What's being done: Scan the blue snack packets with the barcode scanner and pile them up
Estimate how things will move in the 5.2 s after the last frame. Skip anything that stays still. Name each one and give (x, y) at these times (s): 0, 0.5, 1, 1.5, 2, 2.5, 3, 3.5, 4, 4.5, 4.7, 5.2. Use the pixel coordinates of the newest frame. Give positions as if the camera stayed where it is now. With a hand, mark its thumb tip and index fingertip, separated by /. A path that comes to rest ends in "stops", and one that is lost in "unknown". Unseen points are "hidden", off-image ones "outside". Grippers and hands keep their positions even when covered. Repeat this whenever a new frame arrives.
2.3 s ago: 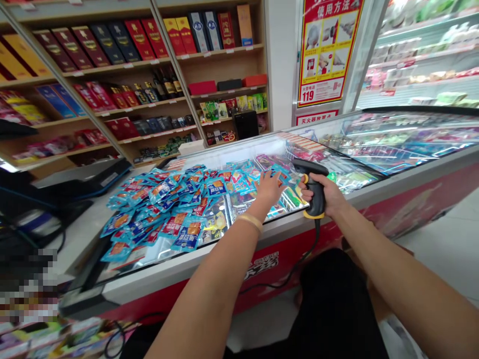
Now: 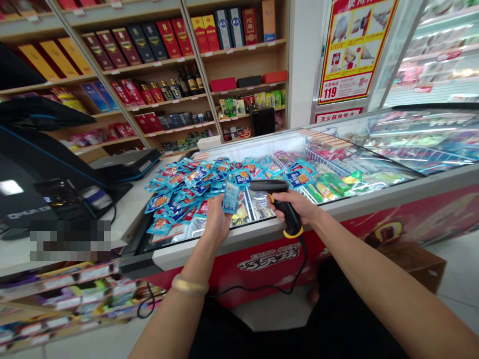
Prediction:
black and yellow barcode scanner: (283, 204) (336, 182) (343, 178) (292, 193) (278, 199) (277, 202) (277, 202) (336, 181) (347, 177) (307, 185) (288, 191) (282, 173)
blue snack packet: (231, 197) (289, 180) (300, 170) hidden hidden hidden hidden hidden hidden hidden hidden hidden
blue snack packet: hidden hidden hidden hidden (211, 203) (218, 195) (218, 194) (278, 177) (302, 171) hidden hidden hidden
blue snack packet: hidden hidden hidden hidden hidden hidden hidden hidden hidden hidden (201, 178) (214, 162)
left hand: (225, 194)/(231, 189) (291, 189)/(292, 171) (301, 179)/(301, 165) (224, 203)/(213, 187) (214, 208)/(210, 194) (215, 200)/(214, 189) (215, 200)/(214, 189) (280, 186)/(280, 172) (311, 178)/(296, 165) (221, 173)/(210, 158) (205, 182)/(198, 170) (205, 154)/(218, 158)
right hand: (271, 197)/(270, 203) (329, 170)/(325, 176) (336, 168)/(333, 173) (282, 183)/(280, 189) (268, 189)/(267, 195) (267, 193)/(265, 199) (266, 194)/(265, 199) (328, 170)/(325, 174) (340, 166)/(337, 171) (299, 176)/(296, 180) (280, 181)/(278, 185) (273, 164)/(272, 169)

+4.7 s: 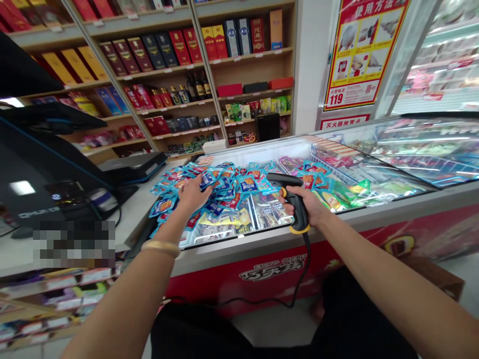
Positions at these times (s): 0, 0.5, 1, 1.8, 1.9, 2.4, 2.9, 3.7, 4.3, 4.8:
black and yellow barcode scanner: (294, 199) (288, 180) (284, 174) (294, 170) (309, 163) (338, 159) (305, 162) (284, 167) stops
blue snack packet: (206, 182) (220, 168) (239, 169) (261, 169) (264, 169) (313, 172) hidden hidden hidden hidden
blue snack packet: (248, 185) (248, 185) (248, 185) (248, 185) (248, 185) (248, 185) (248, 185) (241, 170) (241, 166) (240, 166)
left hand: (209, 186)/(203, 175) (211, 159)/(224, 163) (229, 160)/(242, 166) unknown
right hand: (286, 189)/(284, 193) (279, 171)/(278, 176) (277, 167)/(276, 172) (287, 162)/(285, 166) (303, 156)/(300, 159) (332, 149)/(329, 155) (299, 155)/(297, 159) (277, 159)/(275, 164) stops

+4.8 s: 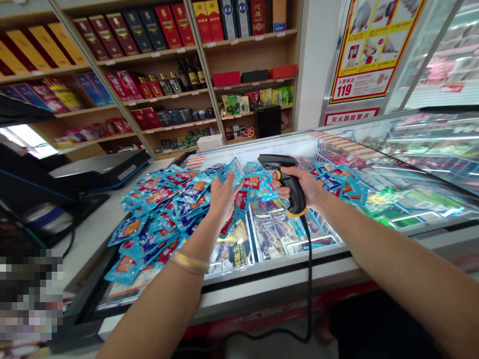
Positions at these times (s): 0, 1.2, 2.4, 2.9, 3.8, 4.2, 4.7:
black and yellow barcode scanner: (290, 181) (373, 160) (297, 182) (296, 184) (370, 165) (361, 167) (277, 181)
blue snack packet: (234, 174) (314, 179) hidden hidden hidden hidden hidden
blue snack packet: hidden hidden (240, 171) (243, 173) (321, 177) (316, 176) hidden
left hand: (236, 170)/(232, 177) (299, 179)/(287, 158) (241, 178)/(242, 185) (241, 180)/(244, 187) (324, 189)/(314, 171) (303, 186)/(298, 165) (218, 181)/(203, 165)
right hand: (280, 171)/(277, 177) (368, 149)/(360, 155) (288, 170)/(286, 175) (285, 173)/(285, 179) (363, 153)/(358, 158) (354, 157)/(348, 162) (267, 170)/(264, 176)

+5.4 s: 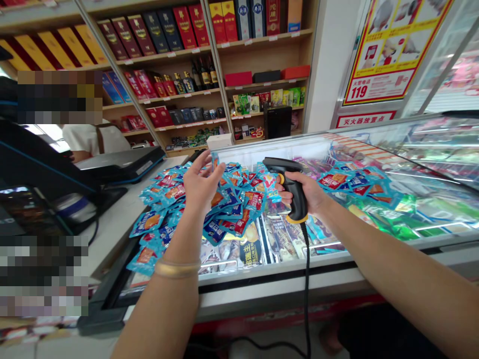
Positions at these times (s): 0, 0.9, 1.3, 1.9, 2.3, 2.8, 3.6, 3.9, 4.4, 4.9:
black and yellow barcode scanner: (293, 185) (292, 189) (301, 183) (384, 166) (378, 169) (311, 178) (287, 192) (285, 195) (283, 199) (333, 176)
blue snack packet: (215, 163) (234, 176) (244, 171) (338, 175) (334, 177) hidden hidden hidden hidden hidden
blue snack packet: hidden hidden hidden hidden hidden (239, 170) (208, 178) (220, 183) (221, 184) (272, 170)
left hand: (223, 163)/(212, 151) (230, 160)/(236, 168) (248, 164)/(248, 163) (343, 179)/(336, 168) (340, 185)/(332, 168) (244, 177)/(234, 159) (205, 170)/(215, 175) (218, 174)/(225, 185) (220, 176)/(227, 186) (272, 177)/(262, 164)
right hand: (283, 174)/(281, 181) (283, 178)/(280, 186) (293, 171)/(289, 178) (380, 152)/(372, 158) (373, 155)/(367, 162) (303, 165)/(299, 171) (278, 181)/(274, 188) (277, 186)/(272, 194) (275, 189)/(271, 197) (326, 164)/(319, 170)

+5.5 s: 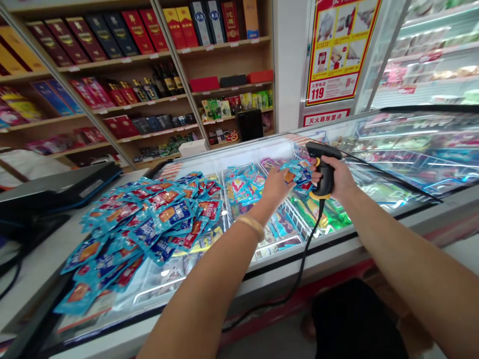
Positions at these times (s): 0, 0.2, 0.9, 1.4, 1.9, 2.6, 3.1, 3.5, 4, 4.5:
black and yellow barcode scanner: (325, 169) (327, 167) (231, 190) (234, 195) (228, 201) (235, 195) (317, 175) (326, 174) (281, 184) (231, 197)
blue snack packet: (290, 175) (288, 176) (272, 181) (272, 181) (272, 181) (272, 181) hidden hidden hidden hidden
blue snack packet: hidden hidden (179, 196) (159, 184) (181, 189) (181, 180) (276, 184) (290, 183) hidden hidden
left hand: (294, 184)/(289, 171) (293, 181)/(285, 167) (187, 199)/(175, 188) (137, 171)/(163, 170) (171, 174)/(186, 183) (180, 176)/(188, 176) (282, 191)/(277, 177) (296, 191)/(292, 175) (222, 204)/(218, 179) (196, 216)/(190, 198)
right hand: (318, 158)/(317, 163) (322, 156)/(320, 162) (220, 179)/(220, 185) (225, 186)/(225, 192) (217, 193)/(219, 199) (226, 185)/(226, 192) (309, 165)/(306, 169) (318, 162)/(315, 168) (272, 175)/(271, 179) (221, 188)/(222, 194)

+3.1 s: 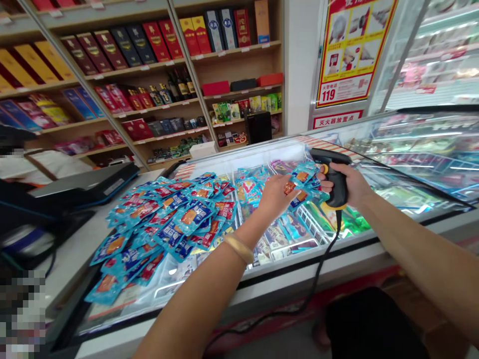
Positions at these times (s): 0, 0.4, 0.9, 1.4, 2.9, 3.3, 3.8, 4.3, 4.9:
black and yellow barcode scanner: (336, 177) (345, 175) (298, 185) (248, 196) (250, 209) (266, 194) (346, 175) (347, 173) (249, 190)
blue snack packet: (291, 185) (305, 184) hidden hidden hidden hidden hidden hidden hidden
blue snack packet: hidden hidden hidden (196, 208) (198, 192) (205, 179) (301, 180) (306, 181) (294, 193)
left hand: (298, 192)/(292, 178) (311, 192)/(307, 177) (237, 204)/(233, 178) (213, 215)/(206, 197) (194, 182)/(207, 181) (212, 177)/(214, 173) (311, 196)/(307, 182) (305, 187)/(297, 168) (211, 218)/(200, 193)
right hand: (327, 166)/(324, 170) (336, 163)/(333, 169) (289, 175)/(288, 179) (238, 188)/(238, 194) (239, 200)/(241, 208) (256, 184)/(256, 189) (338, 165)/(336, 168) (340, 163)/(338, 168) (240, 180)/(240, 186)

